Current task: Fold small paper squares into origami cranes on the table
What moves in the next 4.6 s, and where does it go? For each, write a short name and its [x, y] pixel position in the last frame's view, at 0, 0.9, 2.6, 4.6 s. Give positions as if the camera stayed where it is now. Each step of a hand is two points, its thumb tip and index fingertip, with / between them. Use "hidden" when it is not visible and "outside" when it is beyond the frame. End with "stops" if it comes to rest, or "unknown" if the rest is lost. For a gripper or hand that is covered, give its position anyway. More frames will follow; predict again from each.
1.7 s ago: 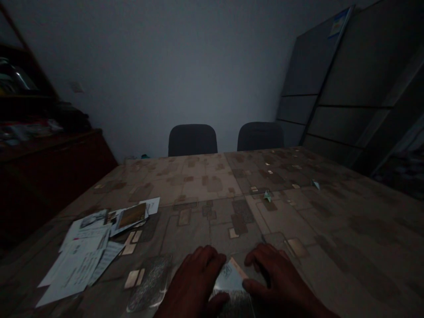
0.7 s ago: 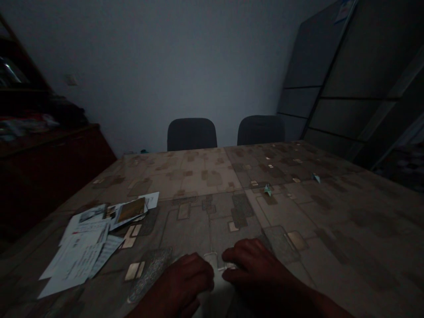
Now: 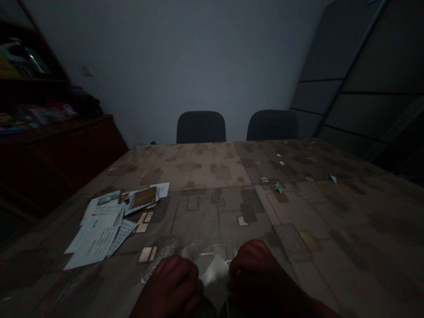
left hand: [196, 290]/[200, 299] [196, 272]/[197, 283] [209, 299]/[216, 291] outside/[199, 293]
right hand: [233, 284]/[234, 290] [241, 271]/[240, 274] [237, 267]/[241, 271] [236, 291]/[239, 301]

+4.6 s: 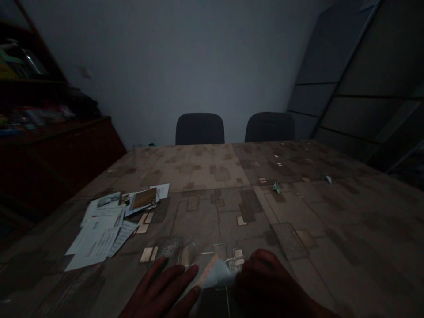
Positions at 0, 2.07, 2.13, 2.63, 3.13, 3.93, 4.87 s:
small paper square: [216, 275] [215, 274] [215, 274] [227, 238] [229, 242] [230, 236] [233, 240]
left hand: outside/[199, 292] [209, 288]/[208, 260] [208, 287]/[208, 262] [219, 233]/[220, 236] [219, 235]/[222, 224] [220, 221]/[211, 220] [226, 231]/[222, 239]
right hand: [235, 288]/[238, 298] [213, 295]/[219, 260] [212, 291]/[219, 263] [241, 248]/[235, 249] [241, 238]/[244, 236] [242, 233]/[245, 230] [243, 229]/[242, 231]

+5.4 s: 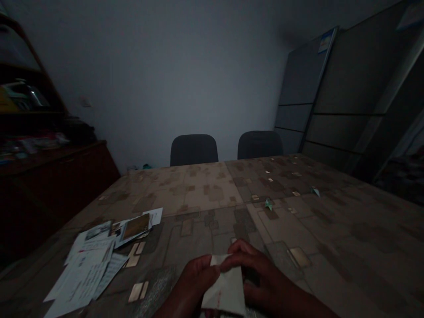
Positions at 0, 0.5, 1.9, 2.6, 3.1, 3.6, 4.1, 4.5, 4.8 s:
small paper square: [227, 284] [228, 268] [227, 261] [227, 262] [225, 266] [226, 262] [224, 254] stops
left hand: [225, 263]/[230, 275] [227, 265]/[229, 281] [221, 252]/[219, 258] [215, 264]/[215, 265] [216, 248]/[214, 256] [219, 263]/[218, 257] [215, 269]/[217, 263] [220, 258]/[212, 269] [223, 258]/[210, 268]
right hand: [233, 293]/[222, 272] [237, 272]/[238, 269] [235, 252]/[236, 266] [239, 265]/[234, 262] [236, 247]/[234, 253] [235, 265]/[229, 255] [237, 271]/[233, 260] [235, 253]/[240, 265] [232, 254]/[241, 264]

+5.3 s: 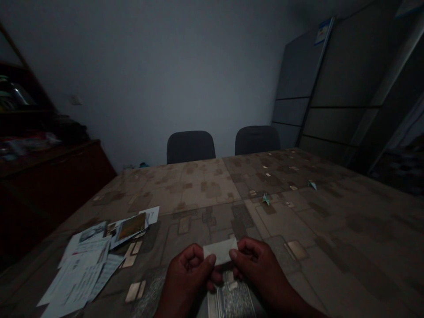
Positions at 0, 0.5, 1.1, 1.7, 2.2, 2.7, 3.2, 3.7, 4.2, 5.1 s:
small paper square: [221, 251] [221, 252] [222, 264] [220, 260] [220, 256] [221, 254] [221, 251] [222, 251] [227, 265] [228, 278]
left hand: [217, 253]/[204, 265] [220, 255]/[206, 268] [221, 257]/[219, 259] [219, 256]/[226, 265] [226, 267]/[226, 264] [223, 265]/[224, 259] [219, 261]/[221, 255] [219, 262]/[210, 237] [222, 273]/[220, 243] unknown
right hand: [228, 249]/[238, 262] [228, 251]/[239, 263] [229, 253]/[230, 255] [229, 271]/[229, 270] [231, 262]/[236, 255] [232, 259]/[237, 253] [238, 250]/[244, 246] [238, 259]/[236, 250] [243, 259]/[238, 264] [229, 276]/[229, 265]

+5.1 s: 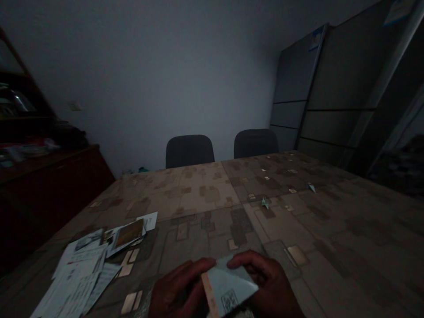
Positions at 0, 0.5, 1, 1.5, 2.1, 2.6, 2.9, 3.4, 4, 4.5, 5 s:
right hand: [228, 284]/[228, 272] [243, 303]/[230, 284] [233, 283]/[226, 286] [239, 311]/[231, 300] [234, 286]/[237, 284] [234, 276]/[239, 279] [234, 277]/[239, 278] [234, 275]/[239, 277] [235, 274]/[238, 276] [235, 276]/[237, 273] [236, 282]/[235, 293]

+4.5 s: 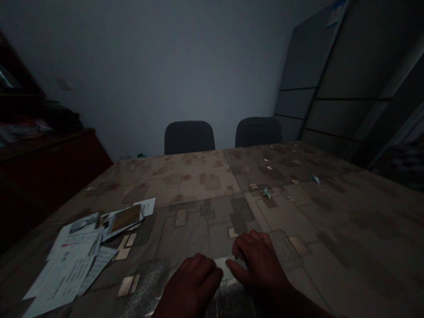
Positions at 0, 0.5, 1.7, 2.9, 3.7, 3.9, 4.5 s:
small paper square: [225, 269] [221, 267] [219, 269] [222, 270] [221, 270] [222, 269] [234, 262]
left hand: [215, 284]/[222, 280] [218, 298]/[227, 282] [199, 301]/[211, 287] [203, 297]/[209, 287] [191, 302]/[205, 288] [202, 282]/[213, 272] [224, 270]/[226, 271]
right hand: [234, 262]/[236, 260] [236, 269]/[234, 279] [221, 283]/[225, 293] [241, 272]/[238, 280] [245, 275]/[245, 286] [255, 258]/[251, 269] [249, 257]/[235, 258]

